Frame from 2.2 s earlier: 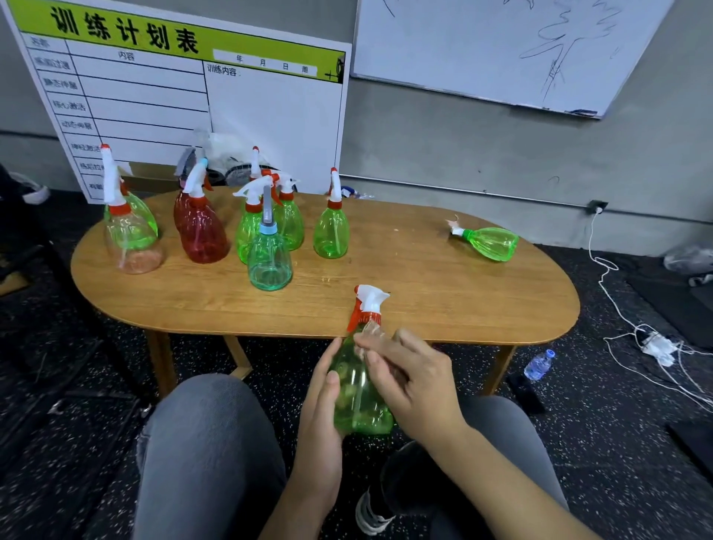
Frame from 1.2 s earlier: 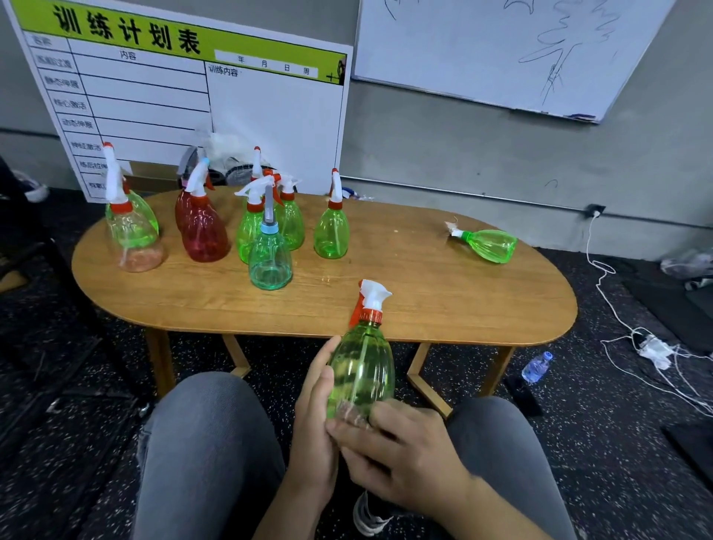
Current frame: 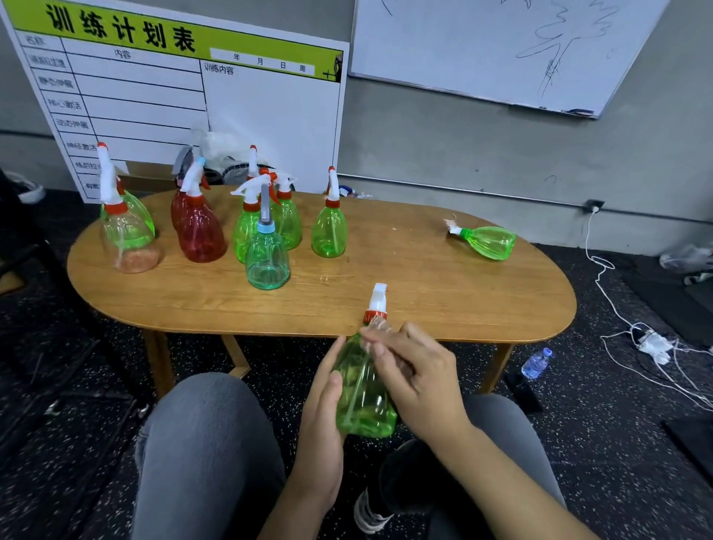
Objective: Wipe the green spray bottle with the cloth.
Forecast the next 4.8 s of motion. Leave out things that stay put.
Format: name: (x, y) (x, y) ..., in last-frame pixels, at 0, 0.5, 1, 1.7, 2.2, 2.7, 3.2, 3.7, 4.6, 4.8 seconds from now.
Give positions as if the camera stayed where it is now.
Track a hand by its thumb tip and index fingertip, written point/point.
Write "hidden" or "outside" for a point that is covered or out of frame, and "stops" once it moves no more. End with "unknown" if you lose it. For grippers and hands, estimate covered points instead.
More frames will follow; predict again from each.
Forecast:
green spray bottle with white and red trigger: (365, 376) (368, 375) (364, 363) (366, 365) (369, 375) (376, 378) (366, 365) (358, 377) (357, 360) (361, 355)
small brown cloth: (379, 334) (379, 335) (355, 407) (357, 415) (387, 331) (391, 319) (355, 406) (369, 339) (352, 405) (361, 386)
left hand: (344, 369)/(348, 338) (341, 369)/(349, 338) (335, 370)/(345, 336) (335, 370)/(347, 338) (340, 368)/(350, 339) (358, 373)/(356, 337) (340, 368)/(347, 338) (338, 372)/(343, 338) (333, 360)/(337, 334) (335, 366)/(342, 334)
right hand: (379, 339)/(367, 324) (379, 337)/(368, 323) (349, 428)/(337, 410) (351, 438)/(338, 420) (391, 324)/(375, 312) (396, 315)/(381, 302) (351, 425)/(338, 412) (369, 349)/(356, 333) (346, 426)/(333, 407) (356, 405)/(341, 386)

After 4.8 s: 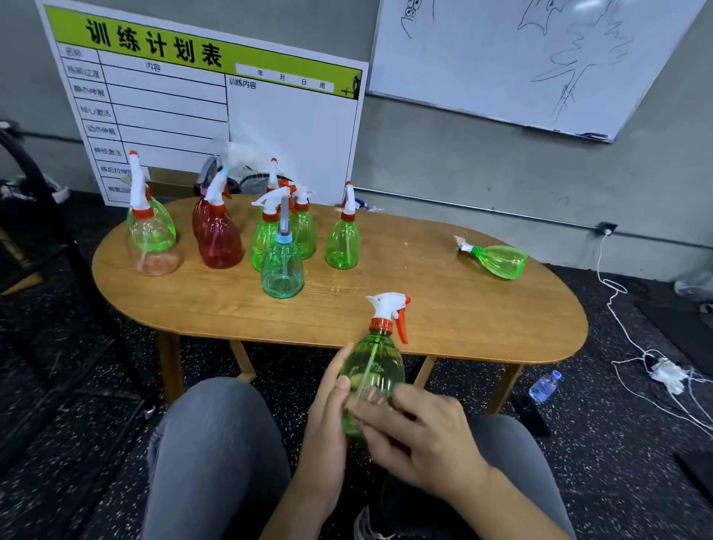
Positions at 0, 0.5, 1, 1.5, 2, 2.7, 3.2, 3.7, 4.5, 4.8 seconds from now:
green spray bottle with white and red trigger: (373, 367) (373, 378) (383, 384) (374, 373) (364, 379) (363, 384) (368, 384) (364, 372) (365, 371) (368, 380)
small brown cloth: (373, 397) (397, 335) (399, 332) (363, 417) (371, 360) (377, 345) (379, 349) (405, 372) (359, 408) (376, 342)
left hand: (348, 376)/(355, 345) (395, 399)/(364, 345) (363, 383)/(366, 346) (351, 384)/(358, 348) (345, 376)/(351, 347) (341, 373)/(349, 344) (349, 372)/(357, 346) (362, 383)/(345, 338) (335, 378)/(345, 342) (341, 373)/(350, 344)
right hand: (367, 416)/(353, 397) (403, 328)/(390, 314) (398, 324)/(385, 312) (359, 437)/(348, 424) (369, 374)/(358, 359) (375, 352)/(364, 337) (379, 357)/(368, 341) (412, 348)/(400, 335) (355, 431)/(345, 412) (379, 341)/(368, 326)

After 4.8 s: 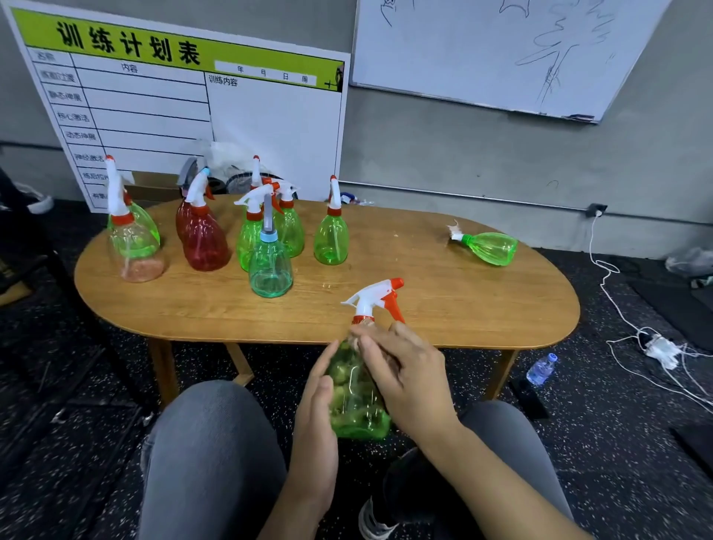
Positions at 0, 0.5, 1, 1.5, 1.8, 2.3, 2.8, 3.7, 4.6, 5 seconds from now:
small brown cloth: (363, 338) (352, 379) (346, 405) (362, 339) (390, 363) (372, 336) (373, 353) (368, 336) (381, 339) (389, 326)
left hand: (330, 371)/(338, 341) (326, 374)/(338, 341) (325, 375)/(335, 344) (343, 375)/(337, 340) (346, 380)/(334, 336) (335, 375)/(343, 339) (341, 372)/(349, 340) (330, 372)/(341, 342) (379, 394)/(345, 343) (349, 378)/(347, 339)
right hand: (365, 337)/(355, 322) (349, 396)/(337, 381) (342, 426)/(330, 409) (361, 332)/(350, 322) (393, 348)/(380, 333) (370, 345)/(358, 329) (373, 361)/(361, 345) (373, 335)/(361, 321) (386, 334)/(371, 317) (398, 324)/(385, 308)

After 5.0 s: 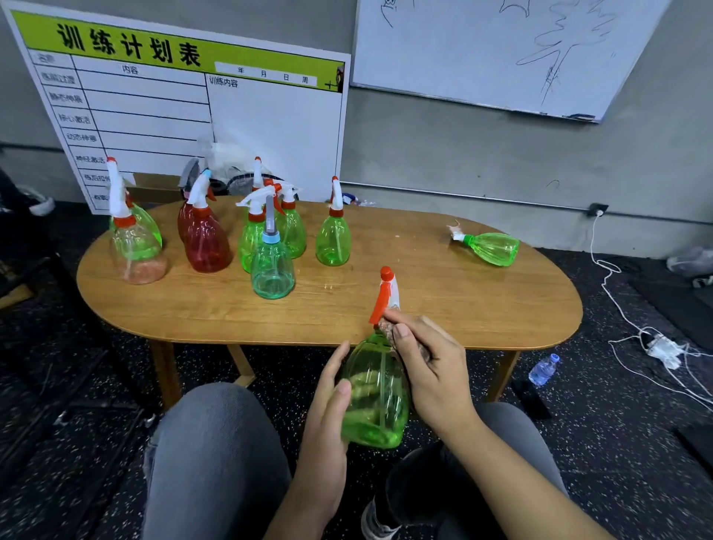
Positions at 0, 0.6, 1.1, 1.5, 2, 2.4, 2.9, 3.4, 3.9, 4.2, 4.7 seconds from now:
green spray bottle with white and red trigger: (375, 379) (366, 369) (361, 378) (361, 364) (355, 368) (362, 378) (369, 372) (363, 379) (364, 378) (355, 369) (365, 375)
small brown cloth: (393, 327) (358, 423) (373, 342) (357, 398) (362, 375) (371, 348) (398, 338) (373, 341) (370, 340) (360, 364) (383, 339)
left hand: (354, 380)/(351, 341) (336, 379)/(347, 344) (333, 372)/(344, 343) (327, 376)/(341, 345) (324, 376)/(336, 347) (332, 374)/(346, 347) (377, 391)/(351, 344) (344, 379)/(346, 347) (344, 374)/(345, 346) (332, 378)/(340, 345) (337, 371)/(344, 347)
right hand: (402, 326)/(389, 310) (353, 442)/(340, 428) (374, 345)/(363, 329) (353, 417)/(340, 400) (357, 394)/(346, 373) (374, 354)/(363, 338) (403, 326)/(390, 312) (377, 339)/(363, 329) (374, 344)/(361, 331) (359, 381)/(346, 363) (386, 333)/(373, 319)

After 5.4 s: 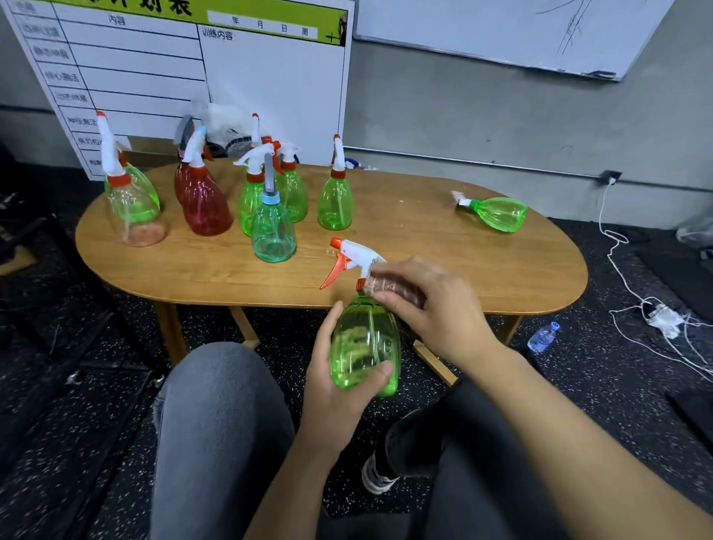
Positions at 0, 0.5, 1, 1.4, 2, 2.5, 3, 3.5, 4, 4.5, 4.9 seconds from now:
small brown cloth: (397, 289) (392, 270) (395, 272) (384, 259) (386, 267) (386, 290) (399, 257) (425, 253) (408, 249) (372, 256) (414, 365)
left hand: (392, 370)/(347, 305) (392, 371)/(350, 309) (393, 374)/(352, 313) (397, 374)/(353, 312) (392, 373)/(350, 310) (390, 370)/(347, 311) (393, 374)/(351, 312) (394, 374)/(352, 311) (392, 373)/(352, 312) (393, 374)/(352, 311) (378, 361)/(339, 305)
right hand: (377, 289)/(376, 265) (365, 271)/(366, 260) (370, 277)/(370, 268) (359, 260)/(364, 249) (362, 269)/(365, 259) (365, 295)/(362, 285) (366, 242)/(364, 236) (392, 231)/(392, 233) (383, 242)/(387, 238) (348, 256)/(349, 242) (412, 326)/(404, 314)

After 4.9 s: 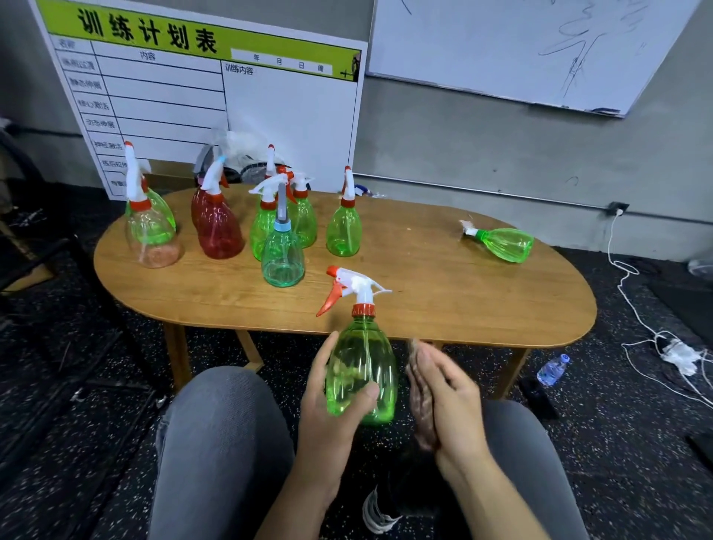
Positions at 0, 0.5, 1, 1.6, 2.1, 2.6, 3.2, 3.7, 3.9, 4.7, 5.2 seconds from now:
green spray bottle with white and red trigger: (362, 361) (372, 372) (368, 369) (368, 370) (369, 373) (359, 374) (366, 378) (369, 380) (367, 379) (368, 380) (362, 376)
small brown cloth: (419, 399) (410, 423) (407, 424) (409, 424) (409, 422) (405, 398) (391, 306) (390, 314) (394, 320) (390, 329) (410, 335)
left hand: (383, 393)/(345, 334) (394, 412)/(361, 349) (386, 387)/(354, 351) (348, 377)/(348, 346) (377, 380)/(350, 344) (378, 390)/(342, 343) (383, 398)/(352, 345) (385, 400)/(354, 347) (384, 398)/(352, 349) (384, 398)/(354, 350) (377, 387)/(346, 347)
right hand: (418, 358)/(410, 344) (406, 380)/(395, 368) (403, 381)/(393, 370) (403, 381)/(394, 369) (404, 380)/(393, 369) (392, 381)/(391, 362) (372, 311)/(374, 299) (370, 320)/(369, 307) (375, 321)/(374, 308) (368, 331)/(367, 319) (399, 338)/(399, 325)

